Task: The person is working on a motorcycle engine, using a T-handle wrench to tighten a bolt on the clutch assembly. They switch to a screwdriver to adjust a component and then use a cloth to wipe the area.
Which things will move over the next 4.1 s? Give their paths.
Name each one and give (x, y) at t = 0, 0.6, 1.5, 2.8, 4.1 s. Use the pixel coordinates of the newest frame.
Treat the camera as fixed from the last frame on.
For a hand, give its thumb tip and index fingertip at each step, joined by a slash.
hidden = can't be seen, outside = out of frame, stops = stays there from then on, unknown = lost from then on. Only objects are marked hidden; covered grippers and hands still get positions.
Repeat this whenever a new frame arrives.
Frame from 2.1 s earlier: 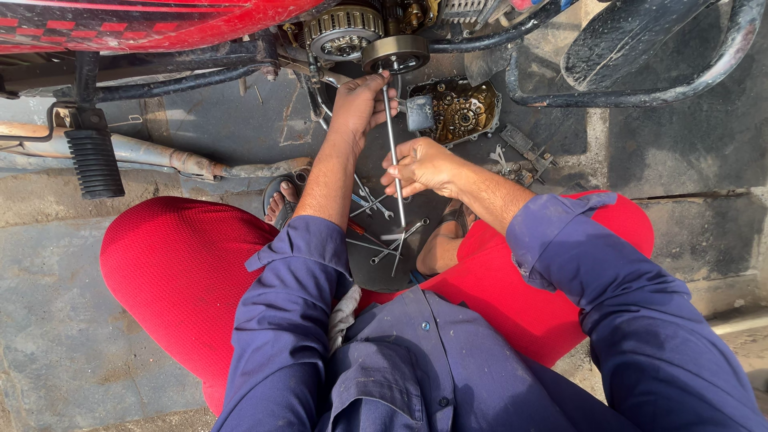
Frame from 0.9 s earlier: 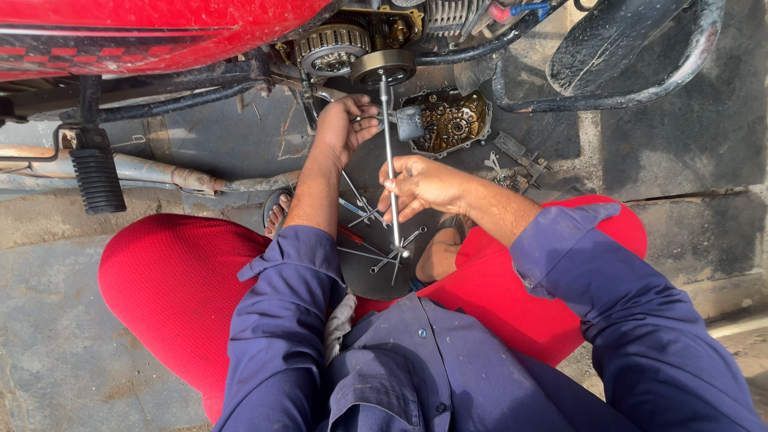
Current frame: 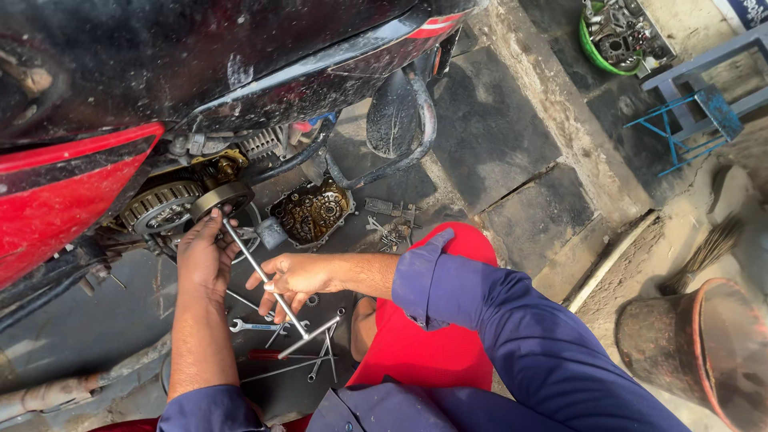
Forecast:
right hand: (266, 285)/(252, 286) (267, 286)/(253, 287) (267, 288)/(262, 285) (294, 329)/(322, 330) (289, 325)/(300, 324)

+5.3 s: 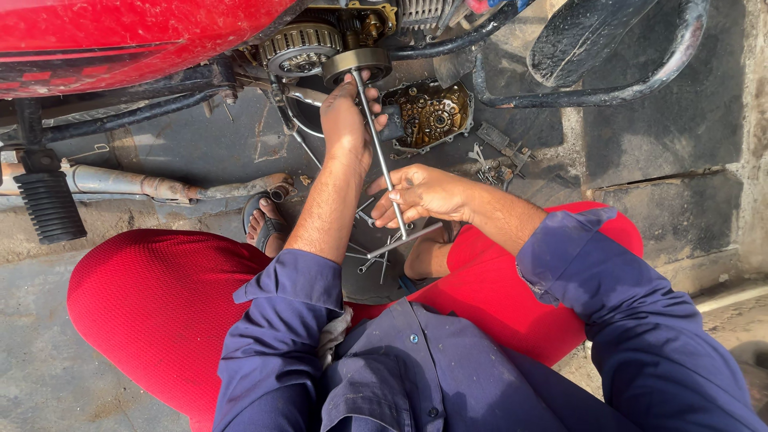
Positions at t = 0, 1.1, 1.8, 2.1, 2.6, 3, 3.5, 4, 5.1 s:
steel T-handle wrench: (382, 162) (372, 161) (363, 163) (363, 164) (363, 159) (363, 173) (359, 159) (374, 170) (375, 156)
left hand: (349, 81)/(369, 74) (341, 78)/(360, 75) (341, 71)/(361, 70) (341, 72)/(361, 70) (340, 70)/(361, 68) (340, 77)/(359, 71) (339, 78)/(358, 75) (353, 84)/(365, 82) (339, 80)/(351, 80)
right hand: (387, 195)/(371, 194) (374, 226)/(391, 235) (360, 217)/(366, 234) (358, 213)/(369, 234) (361, 218)/(365, 230) (361, 218)/(360, 230) (364, 203)/(370, 205) (373, 183)/(378, 173) (377, 180)/(368, 181)

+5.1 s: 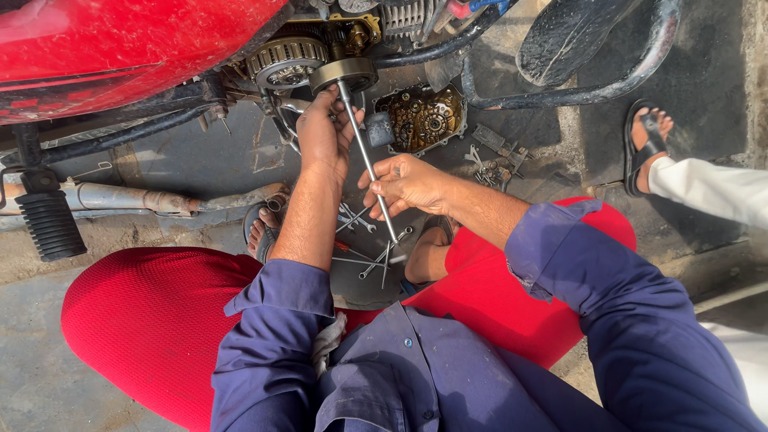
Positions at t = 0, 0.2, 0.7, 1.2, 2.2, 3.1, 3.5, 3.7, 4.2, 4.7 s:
steel T-handle wrench: (367, 162) (370, 166) (367, 173) (368, 173) (367, 325) (373, 290) (422, 218) (410, 224) (397, 243) (397, 243)
red-handled screwdriver: (350, 251) (350, 251) (350, 251) (350, 251) (350, 251) (350, 251) (350, 251) (350, 251) (350, 251) (340, 237)
left hand: (328, 90)/(340, 90) (329, 89)/(342, 89) (331, 88)/(347, 88) (330, 85)/(350, 88) (409, 159)/(419, 164) (401, 171)/(403, 167) (288, 219)/(280, 213) (266, 212)/(262, 195) (243, 212)/(238, 198) (267, 206)/(259, 181)
right hand: (369, 186)/(361, 187) (362, 189)/(364, 193) (361, 183)/(361, 198) (366, 184)/(364, 199) (366, 326)/(382, 334) (374, 301)/(380, 293) (421, 250)/(417, 244) (399, 241)/(399, 234) (335, 245)/(338, 236) (319, 245)/(317, 225)

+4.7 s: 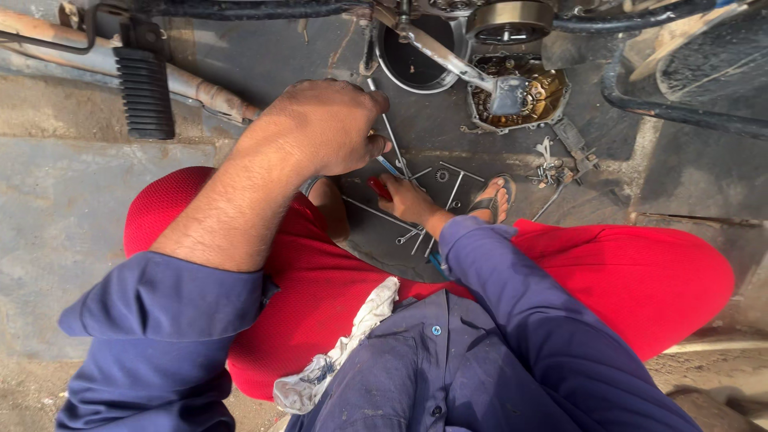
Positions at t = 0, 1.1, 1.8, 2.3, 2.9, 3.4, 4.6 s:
red-handled screwdriver: (384, 192) (464, 191) (469, 197) (550, 147) (449, 168) (466, 160) (484, 145)
left hand: (385, 148)/(377, 114) (497, 208)/(490, 192) (509, 218)/(489, 206) (446, 105)/(448, 107) (481, 112)/(489, 107) (492, 107)/(497, 105) (507, 141)/(502, 119)
right hand: (374, 198)/(375, 175) (508, 219)/(512, 190) (533, 234)/(523, 209) (590, 166)/(579, 147) (489, 207)/(468, 186) (496, 186)/(474, 171) (558, 178)/(522, 135)

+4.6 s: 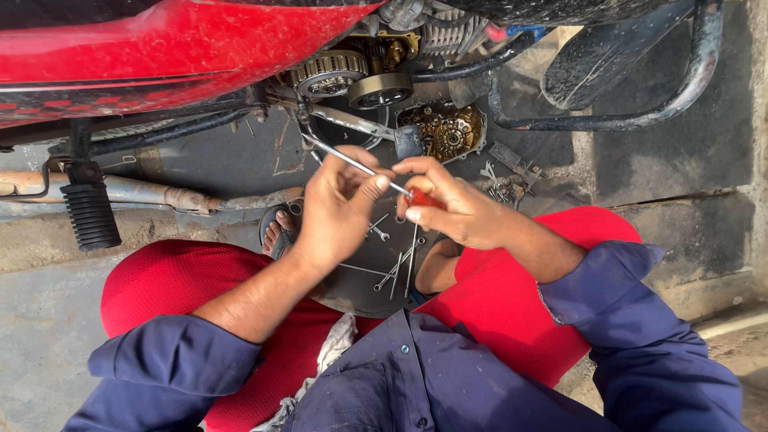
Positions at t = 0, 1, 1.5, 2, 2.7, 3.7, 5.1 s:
red-handled screwdriver: (396, 187) (448, 130) (453, 118) (460, 118) (466, 117) (401, 120) (403, 118)
round metal rotor cover: (382, 97) (382, 97) (382, 97) (382, 97) (382, 97) (382, 97) (394, 117)
left hand: (387, 184)/(377, 168) (391, 217)/(394, 199) (377, 199)/(381, 186) (364, 124)/(357, 116) (369, 106)/(359, 110) (368, 109)/(361, 106) (383, 135)/(373, 132)
right hand: (419, 205)/(395, 177) (461, 149)/(454, 129) (465, 130)/(458, 115) (471, 131)/(463, 110) (476, 129)/(469, 110) (406, 133)/(402, 91) (400, 122)/(404, 111)

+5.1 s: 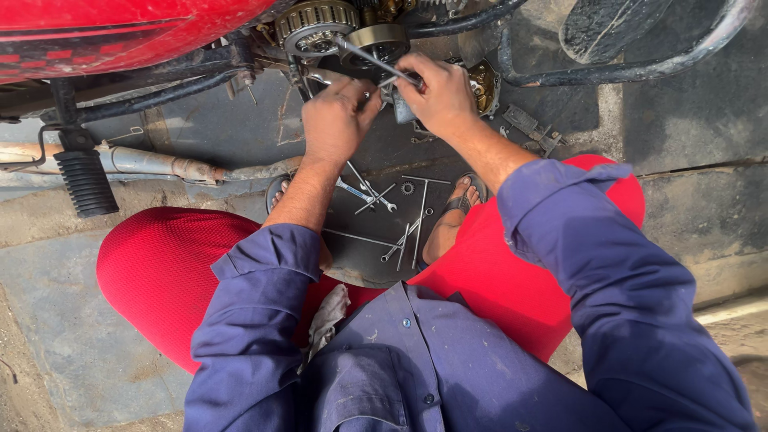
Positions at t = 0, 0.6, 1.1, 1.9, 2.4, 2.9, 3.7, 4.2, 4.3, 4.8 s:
red-handled screwdriver: (398, 74) (423, 176) (453, 127) (377, 203) (402, 222) stops
white cloth rag: (325, 320) (325, 320) (325, 320) (347, 316) (399, 210) (443, 232) (427, 260) (423, 226) (440, 195) (390, 188)
round metal rotor cover: (390, 74) (410, 166) (448, 111) (436, 95) stops
left hand: (379, 94)/(368, 91) (258, 180)/(260, 159) (258, 159)/(253, 133) (312, 309)/(332, 292) (349, 196)/(350, 190) (378, 236)/(388, 226) (356, 266)/(365, 262) (351, 249)/(362, 245) (350, 238)/(364, 233) (349, 245)/(364, 237)
right hand: (398, 80)/(401, 67) (430, 175)/(430, 165) (450, 144)/(459, 131) (380, 240)/(381, 228) (393, 200)/(380, 161) (374, 173)/(359, 181) (350, 210)/(339, 223) (356, 197)/(343, 187) (378, 175)/(371, 147) (644, 56)/(635, 45)

